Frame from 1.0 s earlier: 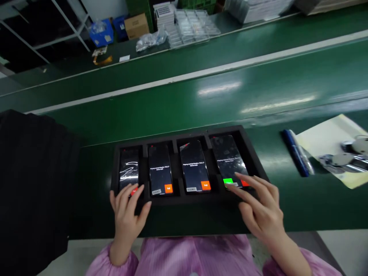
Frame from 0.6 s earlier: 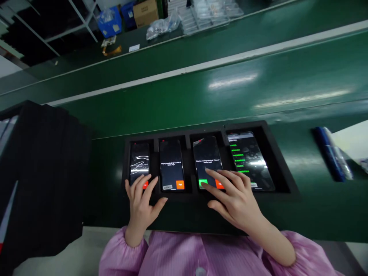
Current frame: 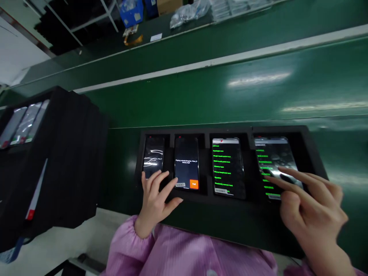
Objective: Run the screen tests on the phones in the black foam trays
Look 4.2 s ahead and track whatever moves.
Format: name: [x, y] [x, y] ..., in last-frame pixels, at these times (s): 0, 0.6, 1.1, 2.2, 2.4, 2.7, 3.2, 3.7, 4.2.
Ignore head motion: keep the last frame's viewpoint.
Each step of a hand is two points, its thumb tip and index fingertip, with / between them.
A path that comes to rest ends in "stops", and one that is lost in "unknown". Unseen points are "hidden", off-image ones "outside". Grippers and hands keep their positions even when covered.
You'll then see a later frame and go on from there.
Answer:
left hand: [178, 195]/[176, 178] [143, 190]/[143, 177] [142, 179]/[143, 168] [150, 156]/[150, 145] [149, 155]/[149, 147] [151, 156]/[151, 149] [159, 157]/[159, 149] [179, 158]/[179, 149] [167, 156]/[167, 144]

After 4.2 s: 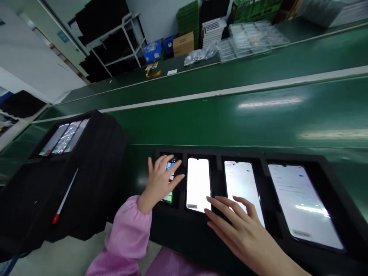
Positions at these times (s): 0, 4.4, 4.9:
right hand: [214, 217]/[206, 211] outside outside

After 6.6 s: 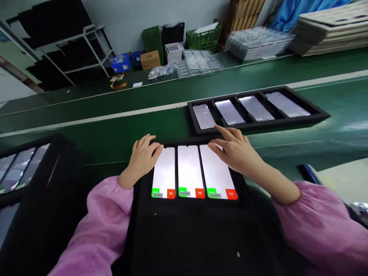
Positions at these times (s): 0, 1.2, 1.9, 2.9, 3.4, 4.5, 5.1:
clear screen film with barcode label: [217, 172] [204, 183] [212, 139] [215, 171] stops
clear screen film with barcode label: [190, 172] [190, 172] [190, 172] [175, 191] [186, 153] [183, 175] [185, 144]
left hand: [160, 145]/[160, 150] [183, 169]/[192, 174] [180, 147]/[177, 147] [154, 185]/[163, 192] [157, 149]/[156, 151] [159, 155]/[167, 156] [163, 163]/[174, 165]
right hand: [208, 142]/[209, 146] [241, 208]/[228, 208] [226, 133]/[226, 134] [211, 199]/[200, 206] [194, 144]/[195, 148] [193, 163]/[188, 168] [191, 141]/[189, 143]

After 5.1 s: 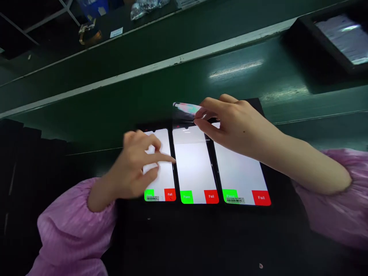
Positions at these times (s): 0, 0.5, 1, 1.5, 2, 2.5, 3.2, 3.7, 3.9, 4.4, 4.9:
clear screen film with barcode label: [189, 121] [189, 148] [194, 164] stops
clear screen film with barcode label: [159, 166] [159, 166] [132, 195] [151, 138] [151, 115] [155, 129] [159, 164] stops
left hand: [155, 156]/[172, 156] [147, 143]/[148, 146] [102, 186]/[113, 194] [141, 127]/[149, 132] [130, 124]/[145, 127] [119, 153]/[129, 146] [139, 213]/[150, 196] [145, 171]/[143, 152] [145, 172]/[142, 152] [142, 178]/[143, 158] [139, 193]/[149, 175]
right hand: [199, 118]/[195, 121] [200, 151]/[195, 152] unknown

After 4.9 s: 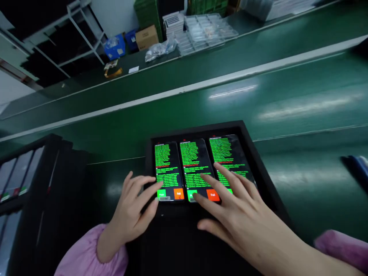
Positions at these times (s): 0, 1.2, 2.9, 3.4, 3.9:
left hand: [152, 195]/[161, 179] [175, 196]/[188, 185] [160, 193]/[162, 178] [164, 200]/[164, 186] [155, 202]/[164, 186]
right hand: [197, 209]/[197, 189] [217, 183]/[208, 160] unknown

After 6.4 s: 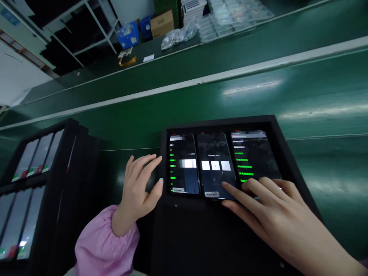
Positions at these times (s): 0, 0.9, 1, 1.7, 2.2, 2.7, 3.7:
left hand: [159, 177]/[162, 159] [161, 199]/[169, 181] [161, 200]/[169, 182] [188, 188]/[199, 176] [189, 191]/[202, 180] [199, 199]/[213, 188] [176, 197]/[187, 182]
right hand: [230, 200]/[224, 183] [230, 199]/[224, 183] [229, 198]/[224, 183] [269, 192]/[246, 176] [332, 228]/[294, 194] [298, 199]/[272, 181] [285, 197]/[270, 185]

